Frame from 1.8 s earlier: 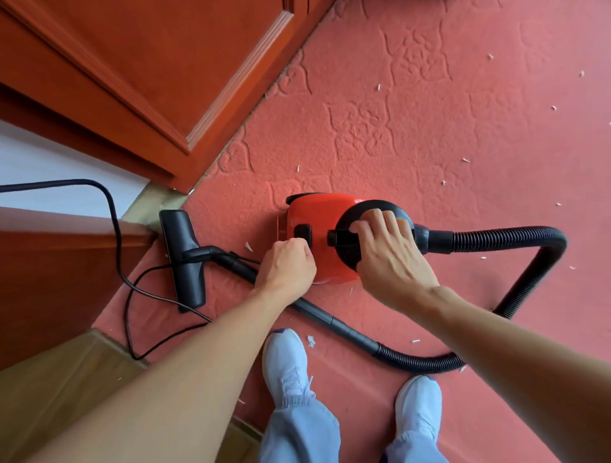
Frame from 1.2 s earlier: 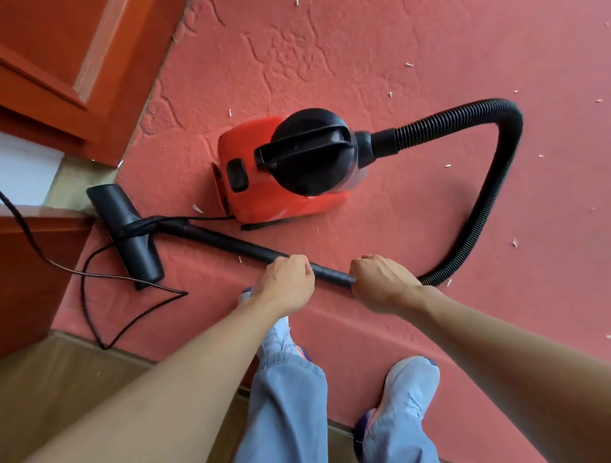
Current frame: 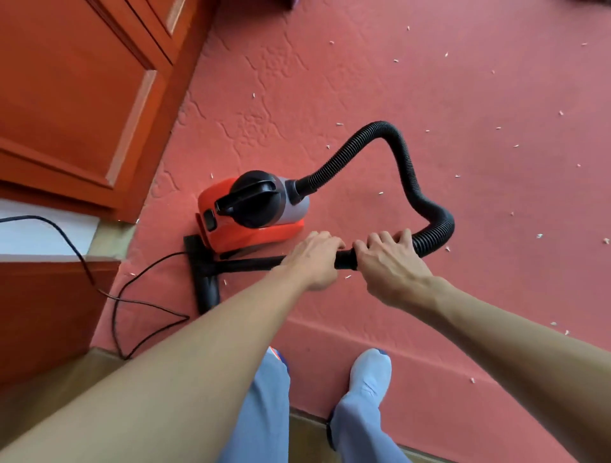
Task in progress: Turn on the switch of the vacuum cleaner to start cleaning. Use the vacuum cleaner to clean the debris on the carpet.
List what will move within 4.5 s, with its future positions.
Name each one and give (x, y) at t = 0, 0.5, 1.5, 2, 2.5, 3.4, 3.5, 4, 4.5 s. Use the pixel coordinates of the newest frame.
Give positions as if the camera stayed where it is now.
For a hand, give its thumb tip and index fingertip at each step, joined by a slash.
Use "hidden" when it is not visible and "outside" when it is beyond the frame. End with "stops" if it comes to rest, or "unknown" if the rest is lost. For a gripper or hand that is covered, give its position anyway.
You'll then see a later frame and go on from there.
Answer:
black vacuum wand with floor nozzle and hose: (272, 263) (274, 304) hidden hidden hidden hidden outside outside outside
red and black vacuum cleaner canister: (250, 210) (250, 210) (250, 210) (250, 210) (268, 209) (317, 205) (313, 202) (305, 202) (305, 202)
left hand: (333, 266)/(342, 248) (416, 272)/(410, 249) unknown
right hand: (373, 259)/(363, 250) (435, 260)/(431, 249) unknown

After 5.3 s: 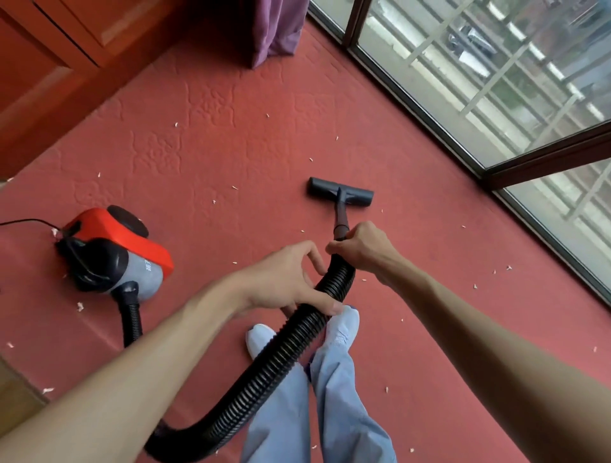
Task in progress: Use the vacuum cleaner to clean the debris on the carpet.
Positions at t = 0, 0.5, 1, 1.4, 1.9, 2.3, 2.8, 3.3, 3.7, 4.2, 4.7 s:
black vacuum wand with floor nozzle and hose: (341, 224) (321, 189) (313, 186) (301, 173) (282, 140) (270, 154) (247, 139) (176, 230) (159, 290) (139, 293) (133, 227)
left hand: (339, 312)/(324, 273) (326, 274)/(306, 253) (312, 263)/(300, 243) (317, 252)/(304, 236) (307, 219)/(290, 202) (289, 232)/(276, 218) (276, 205)/(259, 203) (196, 300)/(188, 301) (168, 370)/(158, 359) (155, 389)/(132, 386) (169, 314)/(150, 299)
right hand: (331, 249)/(346, 254) (308, 219)/(320, 220) (302, 206)/(315, 210) (303, 194)/(317, 196) (278, 166)/(289, 172) (281, 181)/(296, 182) (250, 166)/(260, 167) (199, 257)/(214, 250) (192, 303)/(198, 300) (170, 304)/(181, 291) (163, 249)/(174, 238)

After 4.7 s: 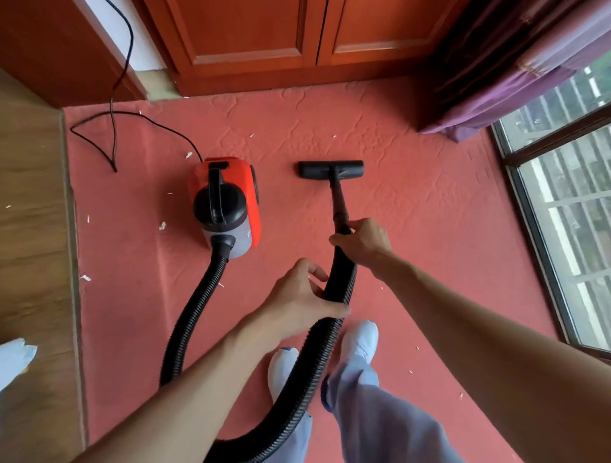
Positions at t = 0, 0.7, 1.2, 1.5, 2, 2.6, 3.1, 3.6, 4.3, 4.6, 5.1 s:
black vacuum wand with floor nozzle and hose: (340, 208) (365, 103) (381, 154) (373, 230) (366, 333) outside outside outside outside (194, 440) (213, 352)
left hand: (351, 311)/(329, 282) (376, 160)/(368, 142) (380, 217)/(382, 200) (355, 295)/(364, 277) (307, 438)/(330, 409) outside outside outside outside outside outside/(107, 432)
right hand: (333, 238)/(338, 233) (358, 132)/(364, 134) (378, 191)/(381, 191) (373, 265)/(380, 269) (363, 375)/(362, 375) outside outside outside outside (182, 436)/(199, 437) (196, 372)/(223, 364)

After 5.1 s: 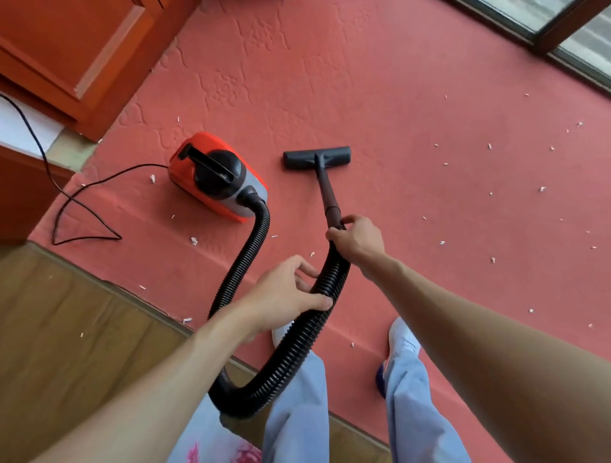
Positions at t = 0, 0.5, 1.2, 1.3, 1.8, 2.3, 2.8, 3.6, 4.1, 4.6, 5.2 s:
black vacuum wand with floor nozzle and hose: (328, 198) (400, 244) (525, 265) (535, 260) (536, 258) (537, 232) (557, 222) outside outside (570, 68) outside
red and black vacuum cleaner canister: (218, 177) (218, 177) (218, 177) (218, 177) (218, 177) (218, 177) (218, 177) (257, 161) (270, 156) (262, 163) (262, 163)
left hand: (332, 303)/(321, 279) (386, 329)/(388, 300) (517, 347)/(505, 315) (530, 338)/(516, 307) (544, 338)/(524, 304) (532, 313)/(526, 282) (570, 310)/(567, 273) outside outside outside/(603, 73) outside
right hand: (329, 231)/(338, 221) (406, 272)/(399, 275) (496, 278)/(492, 280) (504, 271)/(500, 272) (510, 274)/(500, 280) (506, 248)/(501, 249) (525, 247)/(518, 247) outside outside (545, 112)/(536, 122) (574, 42)/(561, 57)

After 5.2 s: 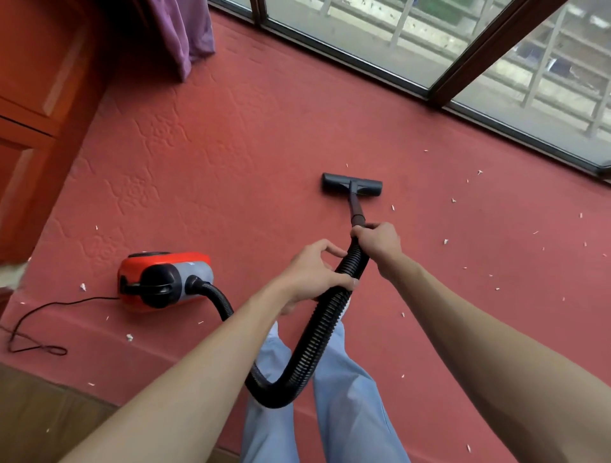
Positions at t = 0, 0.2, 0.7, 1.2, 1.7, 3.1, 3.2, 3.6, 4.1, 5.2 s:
black vacuum wand with floor nozzle and hose: (356, 212) (350, 223) (363, 169) (416, 220) (422, 210) (454, 253) (462, 251) (501, 250) (500, 218) (500, 187)
red and black vacuum cleaner canister: (165, 281) (165, 281) (165, 281) (164, 273) (183, 272) stops
left hand: (357, 290)/(347, 261) (343, 289)/(340, 262) (378, 238)/(365, 217) (394, 264)/(403, 241) (407, 248)/(403, 222) (435, 279)/(441, 263) (440, 276)/(444, 261) (470, 279)/(476, 264) (473, 259)/(473, 241) (477, 237)/(465, 215)
right hand: (354, 231)/(357, 229) (350, 238)/(352, 248) (362, 192)/(365, 191) (408, 228)/(406, 232) (415, 220)/(417, 226) (444, 262)/(443, 268) (447, 256)/(441, 260) (489, 253)/(487, 260) (479, 227)/(477, 230) (475, 194)/(477, 201)

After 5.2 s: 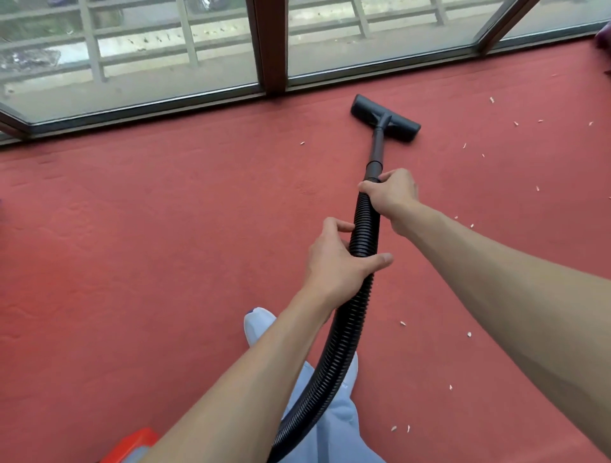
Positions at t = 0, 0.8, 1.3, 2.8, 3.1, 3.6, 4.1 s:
black vacuum wand with floor nozzle and hose: (376, 159) (272, 200) (300, 198) (495, 274) (445, 324) outside outside
left hand: (392, 254)/(358, 228) (250, 329)/(251, 287) (294, 316)/(291, 280) (464, 366)/(457, 335) (406, 437)/(401, 432) outside outside
right hand: (359, 181)/(369, 184) (288, 222)/(302, 234) (317, 209)/(322, 221) (457, 288)/(454, 297) (408, 343)/(413, 346) outside outside

